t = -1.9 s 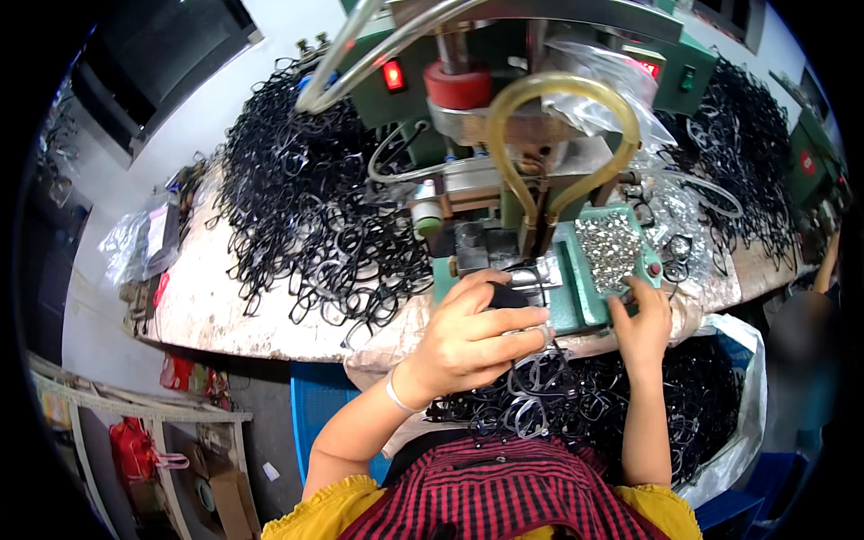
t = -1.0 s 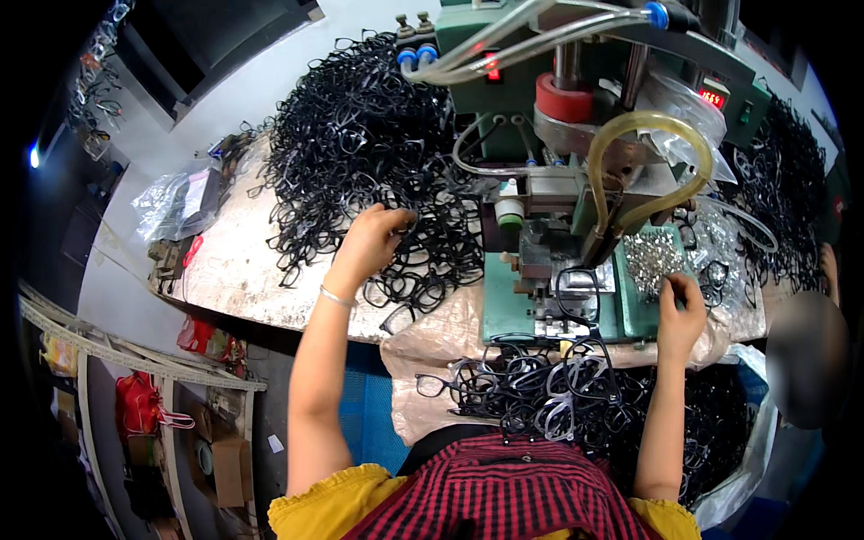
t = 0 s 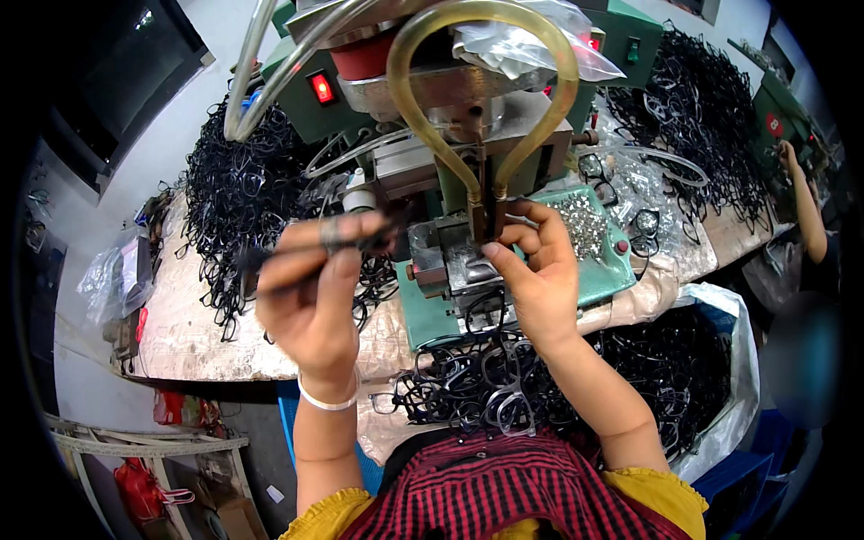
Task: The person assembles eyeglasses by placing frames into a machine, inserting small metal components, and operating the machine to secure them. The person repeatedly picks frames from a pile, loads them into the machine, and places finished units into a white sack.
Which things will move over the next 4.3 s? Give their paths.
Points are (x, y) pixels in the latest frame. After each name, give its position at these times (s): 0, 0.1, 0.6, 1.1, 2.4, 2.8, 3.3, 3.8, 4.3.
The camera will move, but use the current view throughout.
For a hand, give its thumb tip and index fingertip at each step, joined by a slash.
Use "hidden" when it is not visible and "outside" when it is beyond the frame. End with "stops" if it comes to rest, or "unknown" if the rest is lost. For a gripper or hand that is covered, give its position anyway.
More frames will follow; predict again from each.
black eyeglass frame: (321, 246) (333, 265) (486, 317) (482, 332) (482, 332) hidden hidden hidden hidden
clear gray eyeglass frame: hidden hidden hidden hidden (317, 252) (506, 330) (509, 324) (508, 364) (508, 364)
left hand: (347, 257)/(332, 238) (359, 273)/(347, 265) (497, 336)/(502, 330) (266, 310)/(261, 294) (331, 268)/(323, 249) (495, 344)/(504, 331) (502, 368)/(498, 342) (324, 248)/(323, 232) (280, 211)/(285, 199)
right hand: (488, 251)/(505, 209) (490, 268)/(509, 216) (624, 245)/(629, 235) (591, 248)/(597, 243) (490, 248)/(511, 201) (613, 215)/(630, 189) (617, 241)/(622, 239) (580, 239)/(582, 230) (572, 271)/(572, 259)

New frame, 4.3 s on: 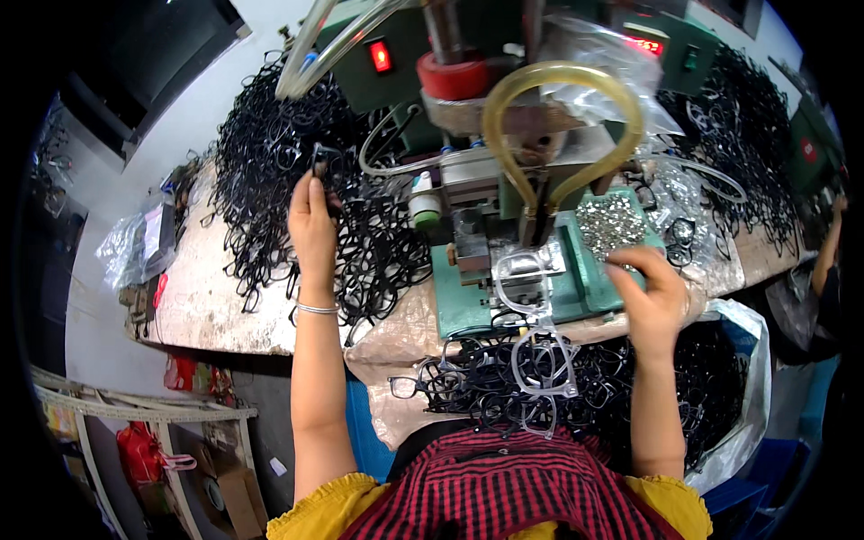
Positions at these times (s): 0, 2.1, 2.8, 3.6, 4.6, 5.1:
black eyeglass frame: (324, 175) (533, 315) (533, 315) hidden hidden hidden
black eyeglass frame: hidden hidden (359, 235) (531, 309) stops
left hand: (319, 182)/(324, 171) (319, 278)/(324, 271) (344, 226)/(357, 223) (533, 337)/(543, 325) (363, 283)/(367, 254) (360, 254)/(365, 245)
right hand: (612, 272)/(613, 260) (651, 257)/(651, 247) (548, 239)/(566, 202) (631, 212)/(635, 209) (658, 282)/(659, 272) (549, 239)/(568, 205)

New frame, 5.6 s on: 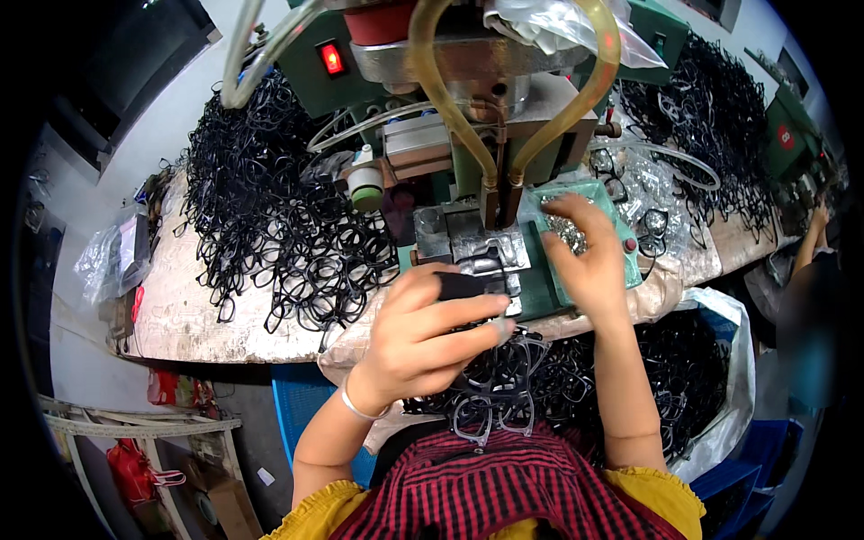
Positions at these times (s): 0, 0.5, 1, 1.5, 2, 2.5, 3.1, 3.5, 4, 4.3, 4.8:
black eyeglass frame: hidden hidden (333, 247) (296, 216) (319, 252) (505, 302) (497, 308) (497, 308) (497, 308) (497, 308) hidden
black eyeglass frame: hidden hidden hidden hidden hidden hidden hidden (338, 305) (326, 292) (324, 273) (505, 315)
left hand: (481, 343)/(498, 329) (481, 346)/(498, 328) (341, 251)/(345, 236) (303, 218)/(302, 224) (319, 253)/(319, 238) (500, 333)/(510, 322) (290, 320)/(286, 307) (346, 310)/(344, 305) (349, 304)/(340, 295) (331, 267)/(327, 262) (491, 344)/(511, 335)
right hand: (551, 238)/(552, 209) (554, 208)/(555, 200) (577, 209)/(577, 199) (587, 277)/(588, 262) (508, 234)/(529, 194) (591, 241)/(595, 232) (647, 248)/(646, 240) (572, 217)/(573, 207) (552, 253)/(555, 234) (518, 237)/(537, 205) (564, 237)/(568, 216)

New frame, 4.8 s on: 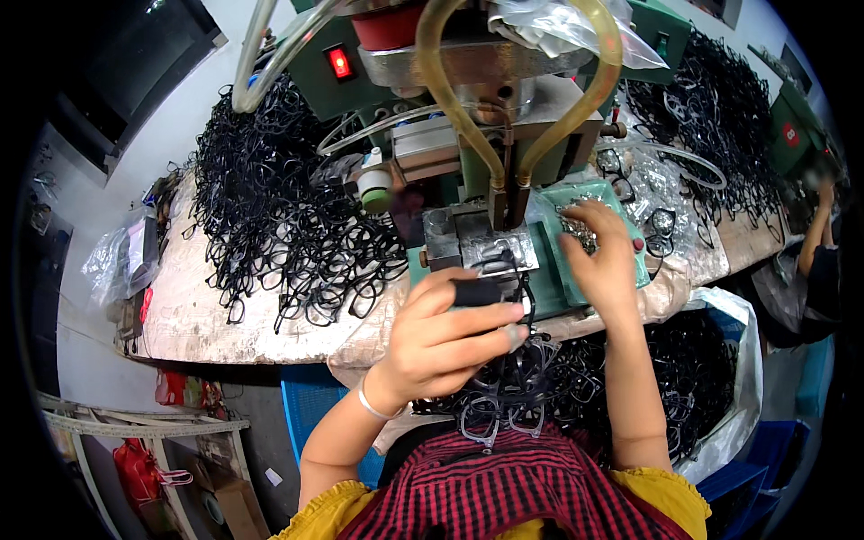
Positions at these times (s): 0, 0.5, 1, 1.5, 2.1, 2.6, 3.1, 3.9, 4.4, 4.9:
black eyeglass frame: hidden hidden (363, 271) (343, 278) (322, 305) (506, 302) (502, 310) stops
bunch of eyeglass frames: (505, 386) (505, 386) (505, 386) (505, 386) (505, 386) (505, 386) (505, 386) (505, 386) (505, 386) (527, 386)
left hand: (497, 345)/(517, 336) (490, 359)/(497, 344) (364, 295)/(378, 285) (326, 253)/(329, 261) (314, 331)/(316, 311) (501, 336)/(515, 325) (346, 319)/(335, 298) (393, 319)/(378, 313) (352, 333)/(357, 313) (549, 388)/(517, 367)
right hand: (569, 238)/(573, 216) (584, 217)/(582, 205) (596, 219)/(597, 213) (583, 258)/(583, 244) (508, 242)/(522, 201) (583, 232)/(585, 224) (642, 248)/(637, 236) (590, 270)/(589, 254) (509, 237)/(528, 193) (590, 243)/(596, 229)

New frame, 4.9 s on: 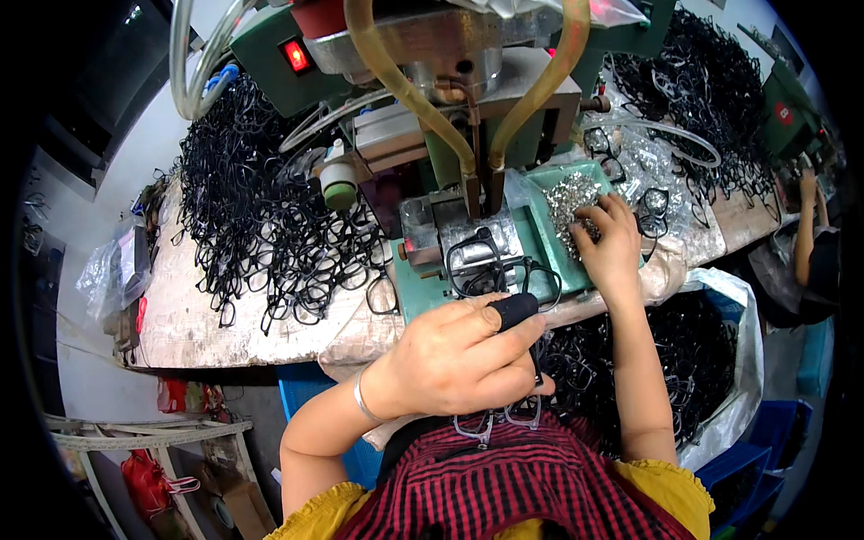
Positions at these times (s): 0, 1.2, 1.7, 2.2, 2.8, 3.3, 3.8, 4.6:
bunch of eyeglass frames: (520, 381) (609, 368) (583, 370) (583, 370) (611, 364) (659, 373) (659, 384) (651, 380)
white woven sack: (683, 367) (683, 367) (683, 367) (683, 367) (683, 367) (683, 367) (656, 380) (661, 389)
left hand: (540, 385)/(504, 364) (619, 457)/(629, 403) (435, 353)/(445, 335) (365, 220)/(364, 197) (519, 393)/(522, 330) (684, 398)/(690, 334) (631, 383)/(651, 345) (622, 406)/(661, 374)
right hand: (581, 229)/(587, 214) (609, 204)/(600, 194) (503, 227)/(518, 184) (482, 243)/(513, 179) (569, 405)/(580, 367) (701, 393)/(729, 359) (596, 470)/(634, 482) (575, 469)/(583, 469)

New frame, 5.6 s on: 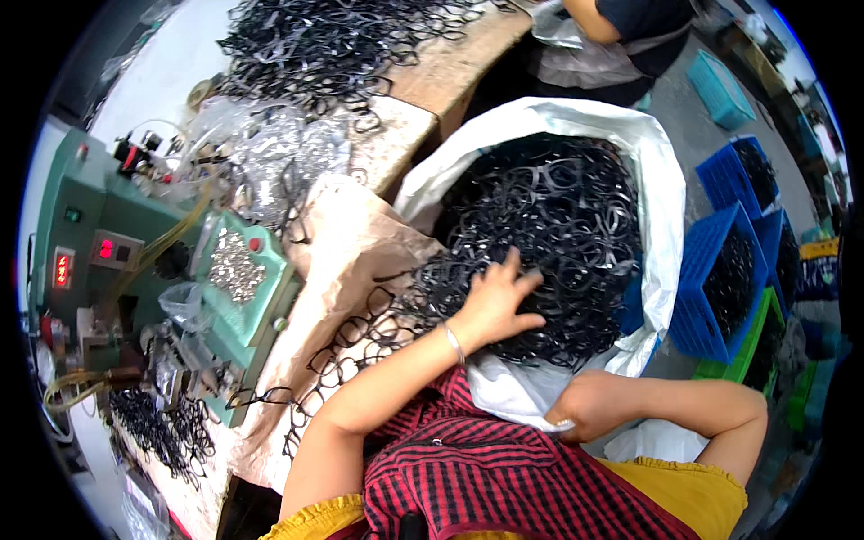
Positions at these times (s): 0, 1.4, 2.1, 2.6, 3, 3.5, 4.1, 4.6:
black eyeglass frame: hidden hidden hidden hidden hidden (199, 399) (182, 386) (186, 417)
bunch of eyeglass frames: (527, 256) (522, 285) (522, 285) (543, 275) (545, 262) (538, 262) (450, 314) (450, 314)
white woven sack: (543, 256) (531, 282) (560, 237) (564, 274) (548, 264) (531, 268) stops
left hand: (535, 322)/(536, 278) (467, 174)/(449, 133) (509, 136)/(492, 100) (504, 437)/(496, 427) (502, 421)/(510, 417) (217, 420)/(216, 414) (177, 382)/(171, 370) (198, 413)/(189, 410)
right hand: (555, 438)/(566, 424) (616, 329)/(653, 277) (711, 223)/(723, 221) (596, 362)/(592, 349) (581, 354)/(563, 310) (528, 317)/(527, 300) (321, 297)/(316, 279) (251, 264)/(251, 256)

